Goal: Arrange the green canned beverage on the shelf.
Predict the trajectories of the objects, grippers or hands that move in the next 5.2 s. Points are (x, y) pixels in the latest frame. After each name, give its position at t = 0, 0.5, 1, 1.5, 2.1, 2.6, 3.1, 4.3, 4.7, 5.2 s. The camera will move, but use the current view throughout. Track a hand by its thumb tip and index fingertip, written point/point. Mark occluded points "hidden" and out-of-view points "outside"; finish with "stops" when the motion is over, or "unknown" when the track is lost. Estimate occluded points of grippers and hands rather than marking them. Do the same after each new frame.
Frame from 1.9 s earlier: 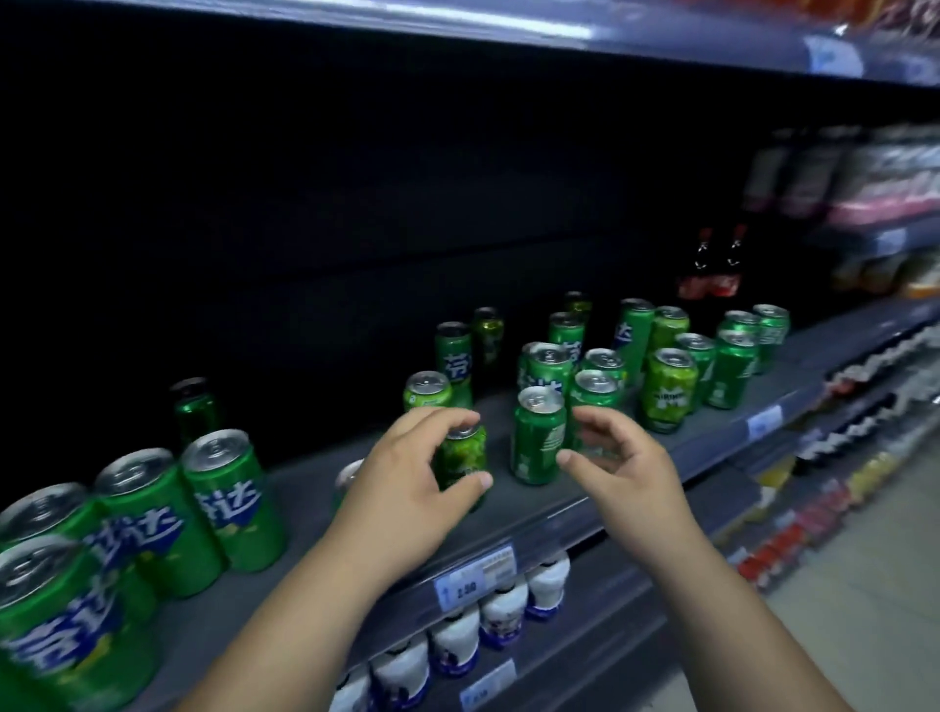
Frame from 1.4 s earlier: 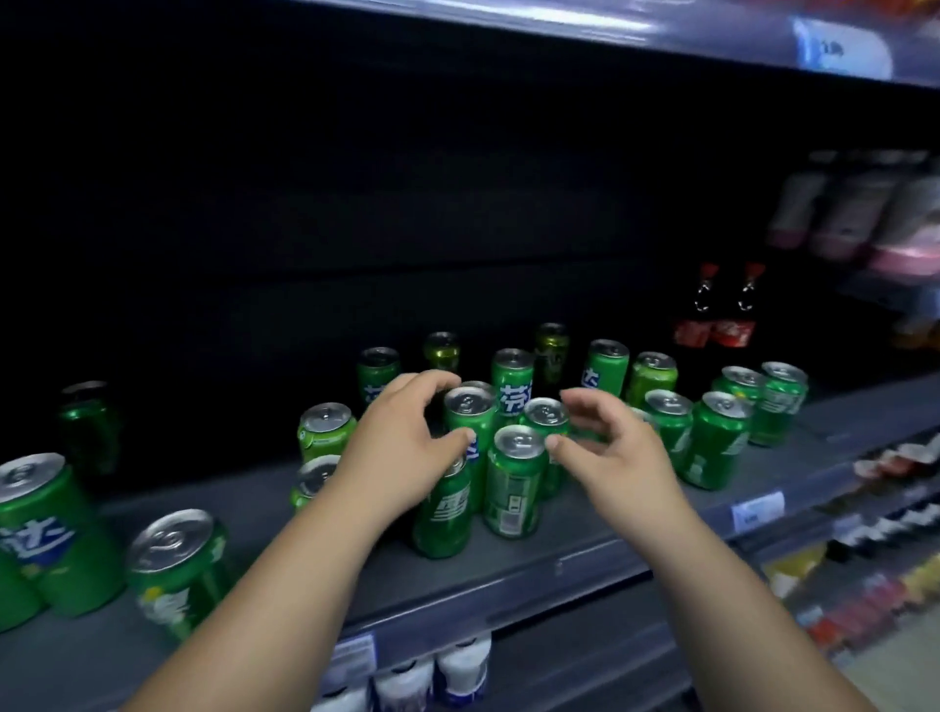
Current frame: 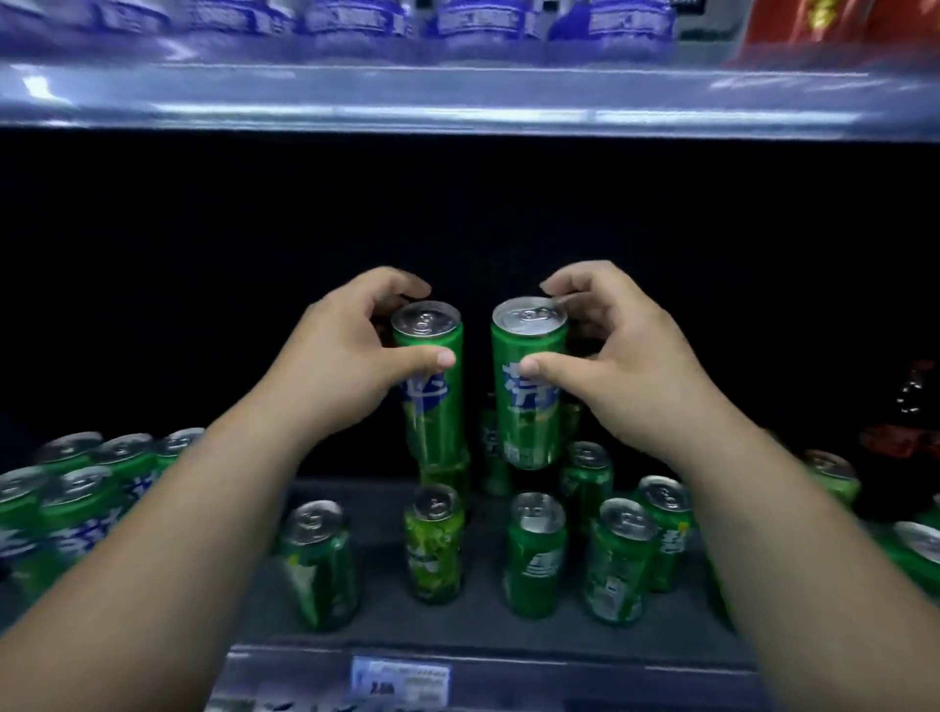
tall green Fanta can: (430, 382) (129, 446) (120, 521) (133, 539) (138, 538) (128, 545) (132, 532) stops
tall green Fanta can: (529, 382) (201, 434) (197, 522) (198, 542) (185, 545) (192, 549) stops
left hand: (450, 358)/(427, 292) (142, 418)/(121, 350) (125, 496)/(147, 445) (140, 519)/(155, 458) (134, 514)/(161, 452) (118, 526)/(155, 461) (176, 449)/(199, 416) (159, 458)/(172, 464) (172, 525)/(219, 454) (330, 591)/(324, 494)
right hand: (510, 362)/(539, 289) (167, 415)/(193, 341) (176, 513)/(179, 450) (175, 528)/(185, 487) (128, 531)/(185, 476) (133, 539)/(190, 465) (194, 448)/(215, 421) (205, 449)/(235, 421) (271, 512)/(284, 474) (382, 577)/(432, 509)

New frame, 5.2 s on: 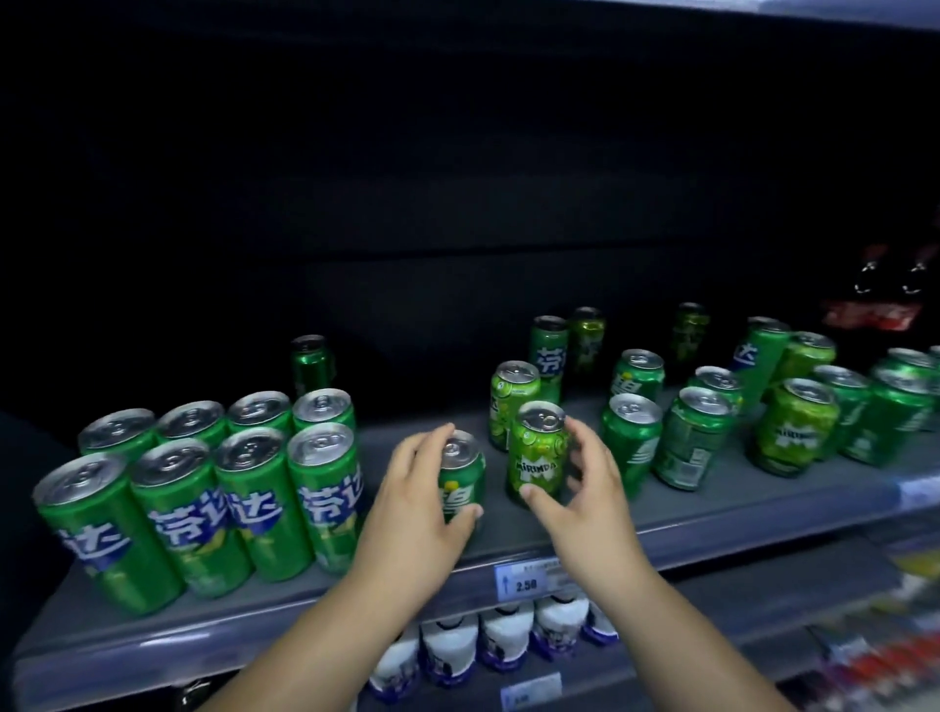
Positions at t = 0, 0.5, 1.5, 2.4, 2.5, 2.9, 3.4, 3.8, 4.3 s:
tall green Fanta can: (548, 357) (548, 357) (548, 357) (571, 349) (592, 326) (727, 284) (723, 288) (606, 285) (412, 378)
tall green Fanta can: (758, 361) (758, 361) (758, 361) (758, 361) (758, 361) (750, 362) (767, 311) (668, 296) (476, 435)
green Sprite can: (460, 477) (477, 461) (500, 400) stops
lime green Mirinda can: (538, 452) (551, 447) (553, 396) (552, 416) stops
left hand: (480, 510)/(451, 424) (512, 486)/(471, 429) (535, 406)/(481, 347) (586, 350)/(566, 308) (608, 335)/(582, 285) (741, 296)/(715, 238) (727, 295)/(709, 242) (618, 276)/(570, 219) (413, 361)/(403, 311)
right hand: (521, 488)/(556, 419) (524, 467)/(558, 407) (534, 404)/(569, 347) (665, 333)/(690, 293) (711, 314)/(737, 273) (750, 337)/(774, 305) (771, 298)/(797, 252) (694, 260)/(701, 192) (487, 407)/(473, 352)

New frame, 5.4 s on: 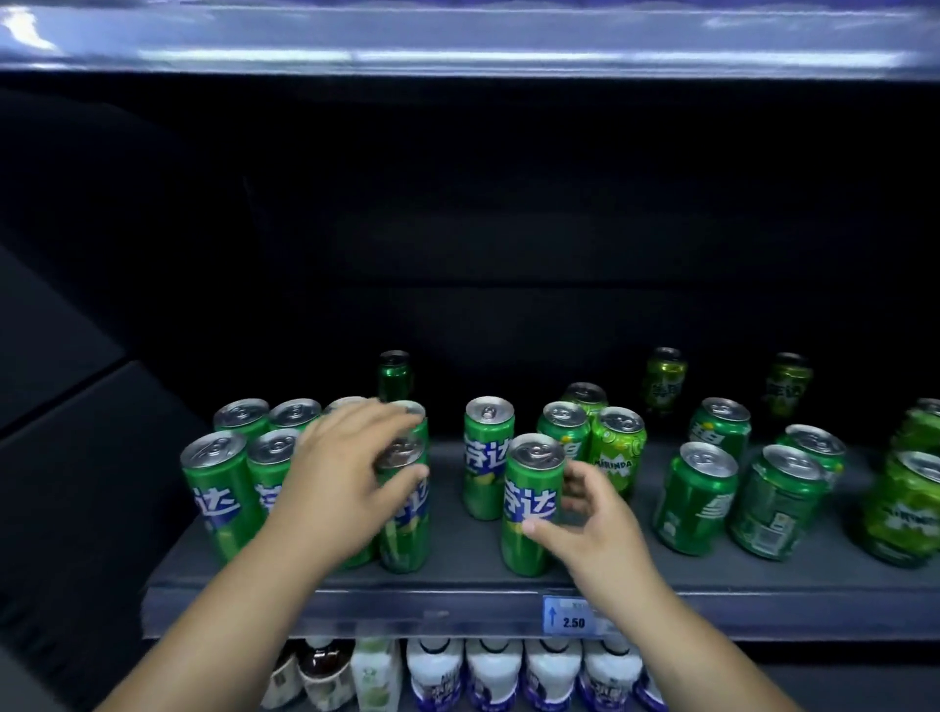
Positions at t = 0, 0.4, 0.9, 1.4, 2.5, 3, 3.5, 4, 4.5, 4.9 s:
tall green Fanta can: (488, 457) (488, 457) (488, 457) (475, 440) (449, 445) stops
tall green Fanta can: (532, 504) (461, 507) (453, 500) stops
green Sprite can: (695, 498) (695, 498) (695, 498) (695, 498) (695, 498) (695, 498) (714, 493) (850, 510) stops
green Sprite can: (775, 501) (775, 501) (775, 501) (775, 501) (775, 501) (775, 501) (775, 501) (792, 478) (788, 469) (788, 469)
green Sprite can: (812, 454) (812, 454) (812, 454) (812, 454) (812, 454) (812, 454) (812, 454) (839, 444) (830, 440) (830, 440)
left hand: (429, 466)/(425, 415) (415, 524)/(410, 454) (450, 510)/(450, 437) (450, 514)/(455, 456) (447, 505)/(454, 454) (650, 574)/(652, 510) (762, 539)/(694, 450) (830, 537)/(776, 449) (629, 442)/(605, 413) (599, 405)/(583, 368)
right hand: (521, 522)/(550, 467) (457, 525)/(472, 468) (498, 473)/(517, 426) (486, 447)/(478, 417) (494, 457)/(488, 422) (684, 548)/(692, 510) (924, 563)/outside (899, 547)/(917, 498) (720, 479)/(739, 426) (606, 457)/(621, 394)

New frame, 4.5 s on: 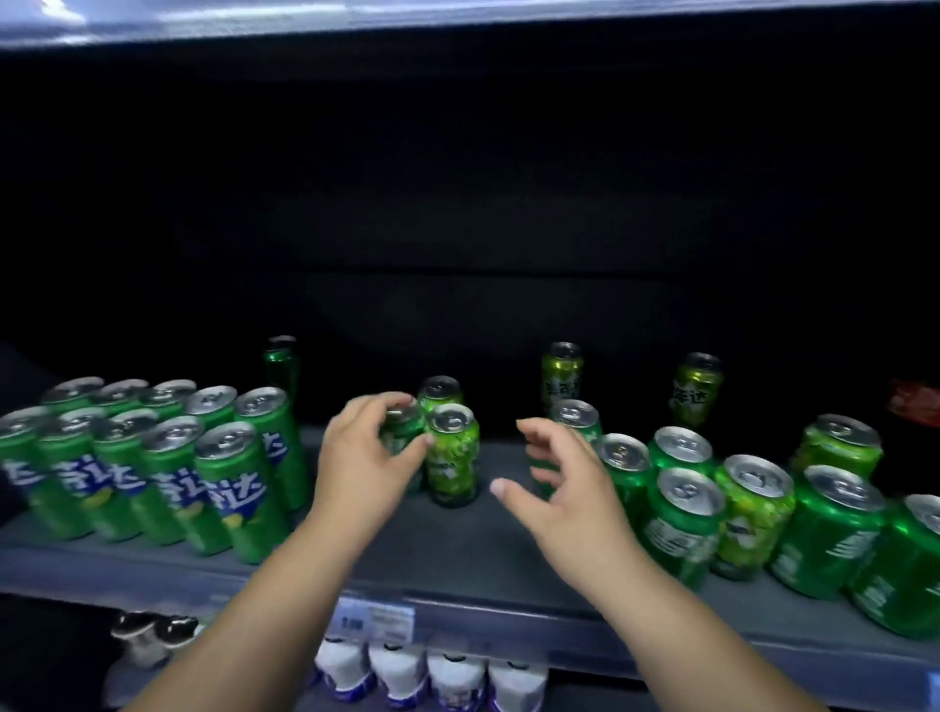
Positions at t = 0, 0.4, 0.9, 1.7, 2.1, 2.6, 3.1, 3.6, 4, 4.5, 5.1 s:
lime green Mirinda can: (452, 454) (449, 452) (474, 440) (751, 385) (736, 424) (742, 429) stops
lime green Mirinda can: (439, 395) (439, 394) (448, 391) (645, 366) (656, 405) stops
green Sprite can: (574, 423) (574, 423) (574, 423) (574, 423) (574, 423) (574, 423) (574, 423) (574, 423) (574, 423) (574, 423) (556, 432)
left hand: (432, 439)/(414, 406) (442, 398)/(444, 358) (457, 400)/(461, 347) (666, 368)/(664, 300) (677, 417)/(675, 365) (681, 403)/(674, 351) (491, 474)/(478, 446) (419, 463)/(364, 399) (411, 461)/(382, 401) (429, 470)/(402, 414) (422, 483)/(404, 420)
right hand: (495, 487)/(517, 429) (419, 453)/(461, 387) (448, 441)/(491, 377) (740, 398)/(784, 324) (722, 424)/(756, 384) (723, 421)/(752, 364) (587, 491)/(622, 425) (490, 494)/(553, 433) (483, 481)/(572, 427) (517, 481)/(609, 431) (525, 450)/(593, 411)

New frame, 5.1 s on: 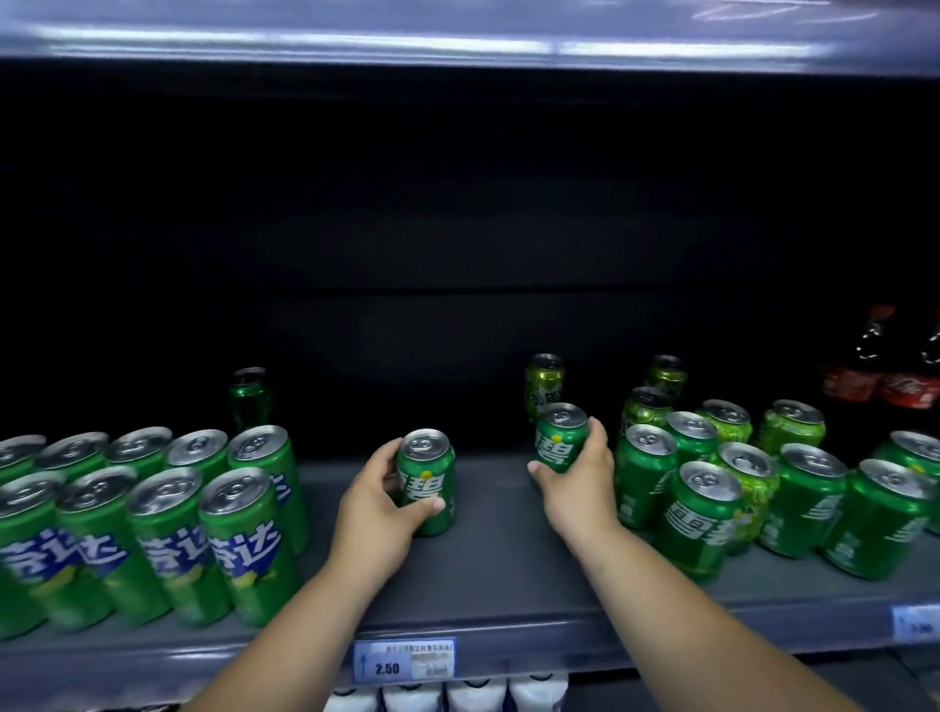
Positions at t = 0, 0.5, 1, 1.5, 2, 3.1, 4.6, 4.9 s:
green Sprite can: (426, 480) (409, 488) (398, 508) (399, 496) (399, 494) (398, 475) stops
green Sprite can: (701, 518) (701, 518) (701, 518) (701, 518) (701, 518) (702, 518) (629, 529) (451, 540)
green Sprite can: (560, 442) (493, 481) (471, 503) (459, 492) (458, 492) (460, 475) stops
green Sprite can: (877, 517) (877, 517) (877, 517) (877, 517) (877, 517) (877, 517) (728, 519) (553, 523)
left hand: (439, 509)/(416, 447) (420, 522)/(398, 445) (418, 565)/(393, 480) (415, 550)/(387, 478) (413, 550)/(387, 474) (750, 540)/(686, 472) (681, 568)/(620, 482) (502, 575)/(437, 500)
right hand: (533, 463)/(590, 417) (483, 512)/(507, 440) (460, 549)/(492, 465) (452, 538)/(475, 470) (454, 534)/(481, 457) (826, 566)/(865, 518) (711, 563)/(758, 486) (546, 571)/(584, 488)

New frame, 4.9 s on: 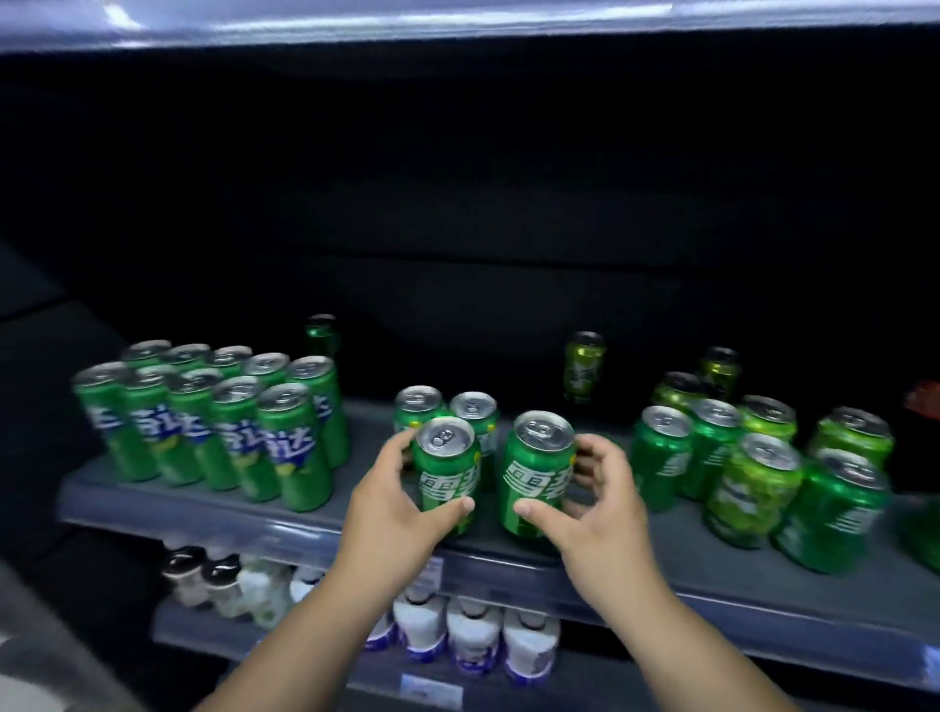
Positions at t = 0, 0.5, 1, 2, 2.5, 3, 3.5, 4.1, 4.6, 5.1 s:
green Sprite can: (446, 473) (396, 467) (400, 473) (398, 471) (390, 468) (390, 468) (390, 468) (390, 468) (390, 468) hidden
green Sprite can: (536, 473) (459, 475) stops
green Sprite can: (833, 509) (833, 509) (833, 509) (833, 509) (833, 509) (833, 509) (846, 514) (769, 504) (571, 468) (530, 452)
left hand: (479, 506)/(435, 433) (409, 499)/(378, 436) (408, 511)/(385, 438) (412, 509)/(390, 389) (509, 493)/(503, 405) (729, 564)/(714, 492) (815, 569)/(793, 480) (805, 584)/(757, 474) (520, 467)/(521, 413) (477, 464)/(466, 443)
right hand: (519, 511)/(567, 444) (426, 502)/(473, 447) (433, 513)/(471, 457) (409, 509)/(493, 410) (561, 486)/(604, 440) (807, 542)/(862, 520) (823, 546)/(862, 481) (766, 545)/(784, 481) (560, 493)/(583, 439) (515, 477)/(544, 428)

